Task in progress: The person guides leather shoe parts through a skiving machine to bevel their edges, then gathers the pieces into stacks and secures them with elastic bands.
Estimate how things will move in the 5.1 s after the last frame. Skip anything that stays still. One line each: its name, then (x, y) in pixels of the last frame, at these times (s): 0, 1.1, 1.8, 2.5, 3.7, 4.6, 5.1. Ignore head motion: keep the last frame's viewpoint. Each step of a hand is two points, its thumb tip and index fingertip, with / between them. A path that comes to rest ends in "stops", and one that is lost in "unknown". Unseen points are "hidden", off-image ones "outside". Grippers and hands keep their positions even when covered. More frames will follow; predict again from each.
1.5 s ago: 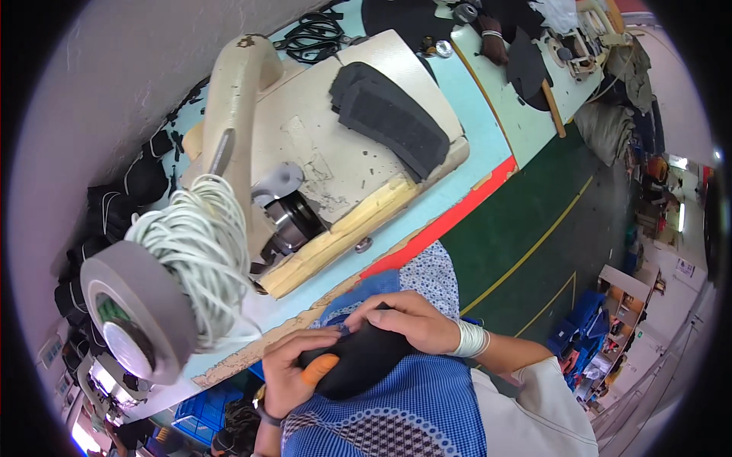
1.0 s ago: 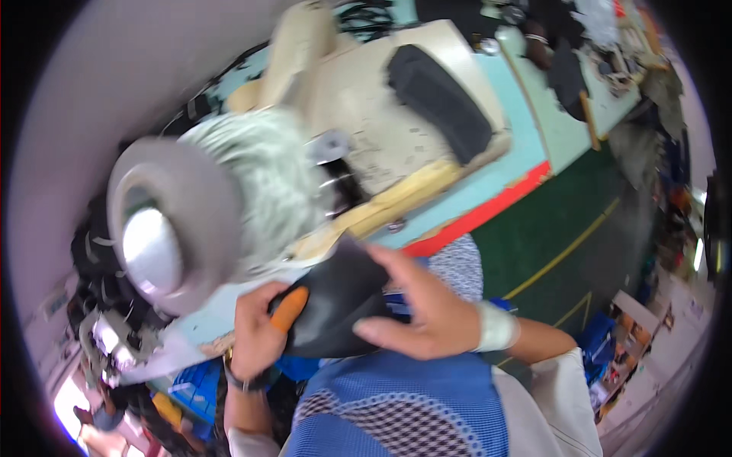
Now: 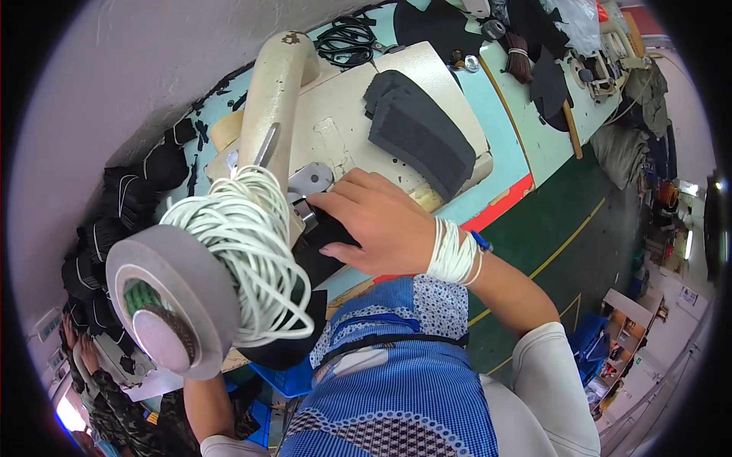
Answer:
handful of black leather pieces: hidden (299, 299) (307, 334) hidden hidden hidden hidden
black leather piece: (323, 242) (388, 246) (415, 137) hidden hidden hidden hidden
right hand: (340, 239)/(326, 207) (407, 246)/(400, 236) (414, 175)/(426, 138) (344, 231)/(356, 223) (396, 257)/(393, 251) (394, 257)/(388, 247) (415, 211)/(407, 195)

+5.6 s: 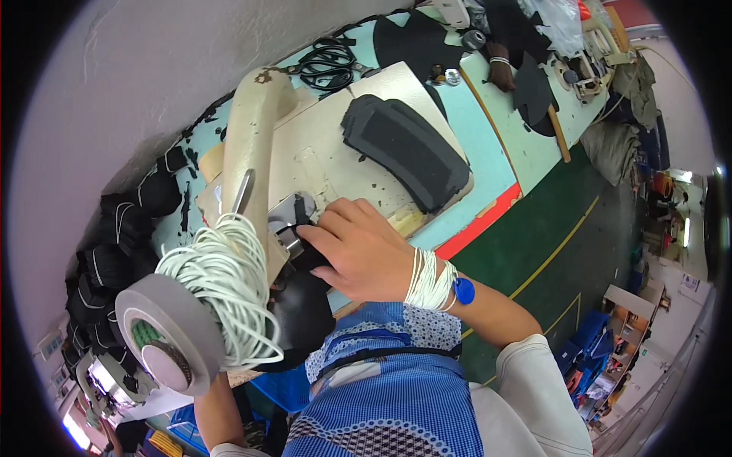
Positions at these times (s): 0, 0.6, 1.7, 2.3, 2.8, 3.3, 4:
handful of black leather pieces: hidden hidden (299, 354) (297, 331) (300, 278) hidden hidden
black leather piece: (311, 254) (370, 267) hidden hidden hidden hidden hidden
right hand: (321, 257)/(312, 240) (393, 272)/(380, 256) (373, 261)/(355, 263) (421, 203)/(424, 189) (313, 261)/(309, 241) (426, 154)/(435, 151) (404, 95)/(406, 93)

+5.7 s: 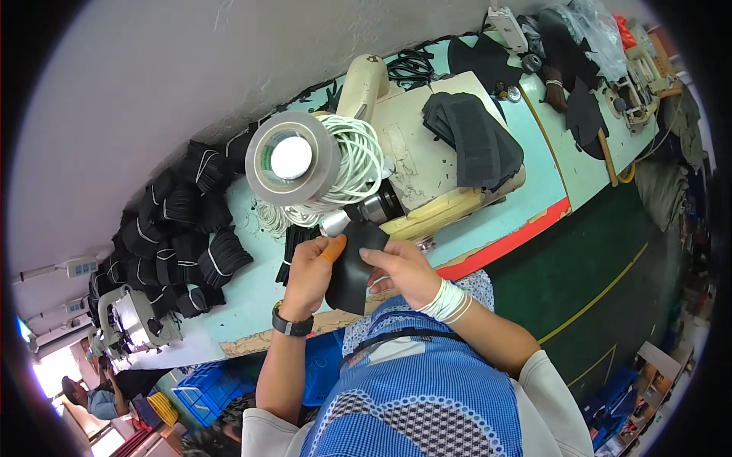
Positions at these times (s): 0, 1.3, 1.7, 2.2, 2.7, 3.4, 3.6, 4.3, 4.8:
stack of dark gray leather pieces: (475, 139) (470, 137) (478, 283) (405, 299) (355, 382) (308, 370) (293, 358) (268, 339) (275, 400)
small stack of black leather pieces: hidden (513, 119) (484, 132) (576, 181) hidden hidden hidden hidden hidden
white elastic band: hidden hidden hidden hidden hidden hidden hidden (270, 221) (278, 359)
left hand: (343, 237)/(355, 250) (496, 145)/(480, 130) (451, 311)/(446, 257) (391, 336)/(421, 271) (296, 351)/(328, 316) (331, 386)/(310, 347) (304, 372)/(289, 338) (279, 351)/(260, 322) (254, 412)/(255, 371)
right hand: (363, 251)/(362, 263) (501, 158)/(495, 145) (470, 133)/(488, 131) (574, 181)/(574, 149) (376, 386)/(313, 352) (275, 350)/(296, 294) (261, 316)/(272, 295) (242, 202)/(245, 198) (287, 336)/(296, 330)

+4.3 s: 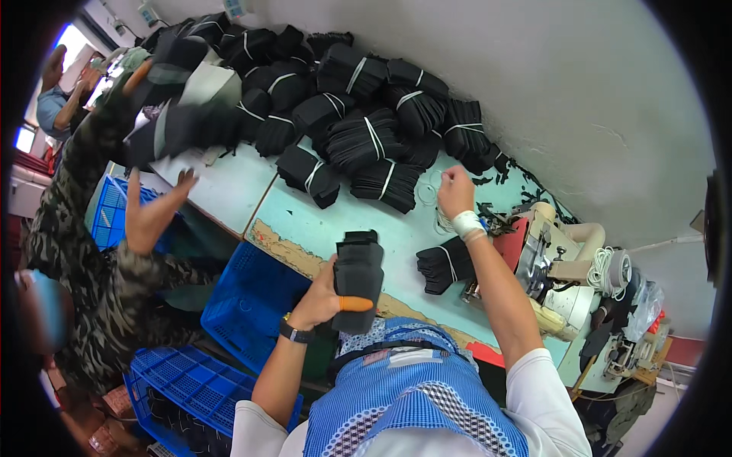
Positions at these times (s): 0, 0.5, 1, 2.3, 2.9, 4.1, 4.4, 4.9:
stack of dark gray leather pieces: (358, 282) (328, 344) (325, 349) (273, 305) hidden hidden hidden hidden
bundle of black leather pieces: (446, 264) (446, 264) (446, 264) (442, 269) (369, 333) (351, 369) (328, 382) (359, 271)
white elastic band: (443, 208) (406, 319) (350, 365) hidden hidden hidden hidden hidden
white elastic band: (450, 263) (450, 263) (450, 263) hidden (372, 325) (366, 370) (384, 365) hidden
left hand: (367, 303)/(363, 261) (303, 343)/(333, 301) (325, 355)/(329, 332) (277, 329)/(281, 332) (357, 336)/(382, 315) (340, 367)/(372, 320) (306, 401)/(362, 351) (343, 278)/(367, 253)
right hand: (445, 174)/(447, 174) (433, 308)/(444, 310) (346, 375)/(370, 359) (453, 276)/(436, 250) (395, 336)/(403, 312) (400, 409)/(405, 401) (436, 408)/(459, 402) (436, 301)/(450, 263)

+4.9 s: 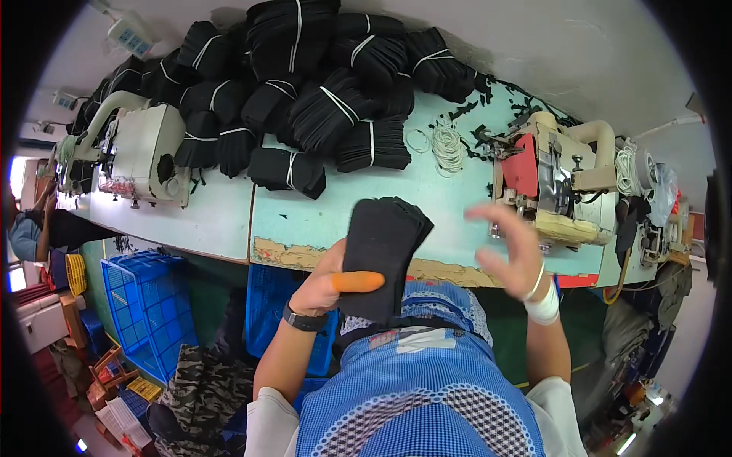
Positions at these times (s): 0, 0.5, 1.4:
bundle of black leather pieces: (381, 257) (425, 242) (370, 215)
left hand: (367, 274)/(379, 231) (402, 264)/(415, 210) (328, 220)/(336, 230)
right hand: (475, 260)/(474, 213) (417, 272)/(439, 215) (399, 219)/(415, 219)

